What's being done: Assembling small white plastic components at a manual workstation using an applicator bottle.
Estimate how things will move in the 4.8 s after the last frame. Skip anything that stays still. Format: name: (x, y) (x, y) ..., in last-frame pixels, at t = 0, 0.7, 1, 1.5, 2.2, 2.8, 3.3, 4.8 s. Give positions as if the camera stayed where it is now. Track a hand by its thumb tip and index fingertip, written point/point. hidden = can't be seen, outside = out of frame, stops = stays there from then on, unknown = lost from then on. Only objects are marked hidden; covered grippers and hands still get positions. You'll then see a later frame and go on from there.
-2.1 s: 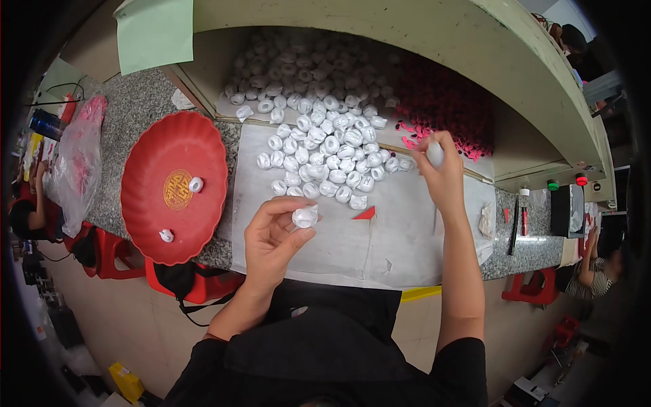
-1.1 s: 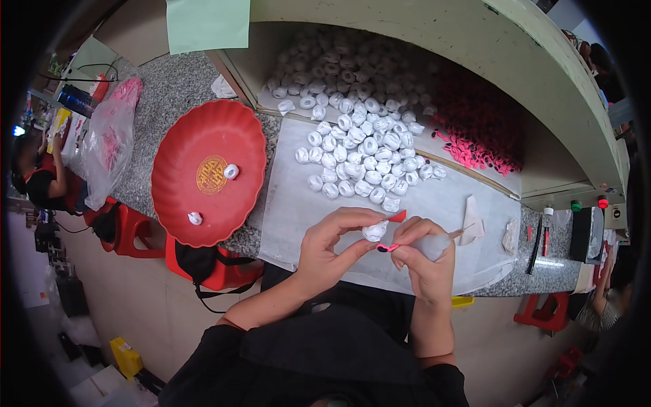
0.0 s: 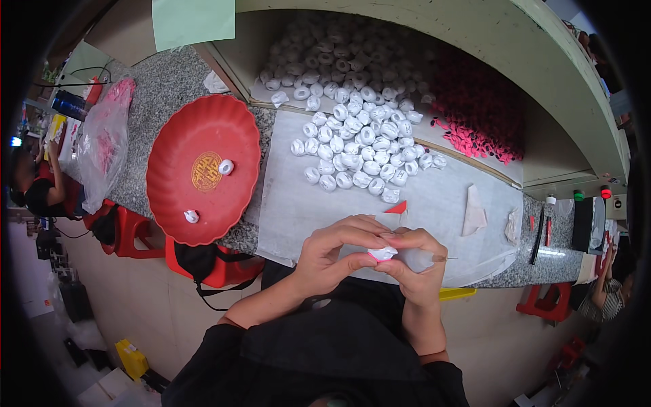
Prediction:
translucent applicator bottle: (418, 258) (414, 253) (427, 240) (464, 255) (482, 245) (428, 289) (430, 291) (461, 260)
white plastic toy head: (382, 252) (384, 249) (227, 174) (210, 204) stops
white plastic toy head: (439, 162) (439, 162) (439, 162) (415, 177) (369, 205) (369, 221) (370, 224) (355, 207)
left hand: (374, 266)/(379, 246) (368, 262)/(373, 249) (244, 186)/(239, 167) (439, 164)/(443, 159) (376, 227)/(380, 204) (365, 238)/(368, 202) (366, 240)/(370, 207) (353, 225)/(352, 189)
right hand: (376, 266)/(386, 244) (375, 264)/(381, 237) (399, 248)/(411, 196) (463, 265)/(470, 238) (481, 256)/(491, 233) (398, 313)/(445, 284) (402, 313)/(446, 289) (445, 260)/(472, 250)

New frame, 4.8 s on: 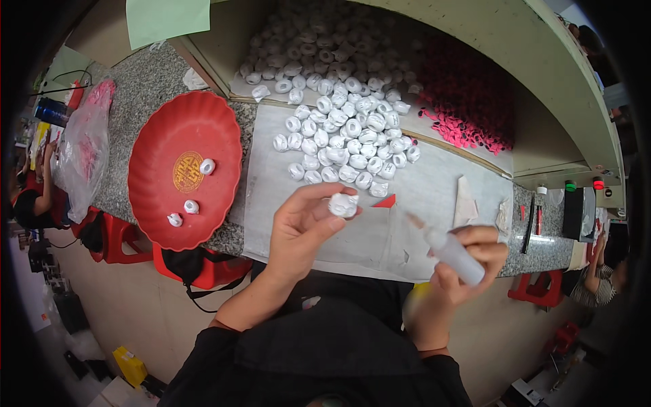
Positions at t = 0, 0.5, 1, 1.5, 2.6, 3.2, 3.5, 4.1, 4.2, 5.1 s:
translucent applicator bottle: (456, 256) (434, 112) (450, 215) (420, 239) (409, 253) (392, 242) (449, 244) (461, 244) (457, 241) (422, 290)
white plastic toy head: (344, 206) (338, 194) (350, 205) (367, 228) (374, 251) (269, 187) (223, 174) stops
white plastic toy head: (413, 154) (413, 154) (413, 154) (413, 154) (413, 154) (413, 154) (413, 154) (405, 178) (402, 186) (357, 219)
small pink and black piece: hidden hidden (405, 210) (371, 236) (367, 256) hidden hidden hidden hidden hidden
left hand: (342, 224)/(339, 187) (339, 212)/(333, 176) (348, 224)/(346, 193) (361, 245)/(365, 221) (362, 261)/(363, 249) (268, 214)/(264, 200) (321, 164)/(323, 142) (415, 190)/(428, 175) (400, 207)/(413, 185) (356, 238)/(354, 202)
right hand: (439, 257)/(466, 246) (424, 115)/(436, 116) (412, 207)/(419, 203) (378, 238)/(390, 232) (364, 266)/(380, 243) (361, 255)/(367, 205) (423, 246)/(434, 205) (461, 251)/(463, 220) (455, 251)/(462, 232) (392, 314)/(441, 282)

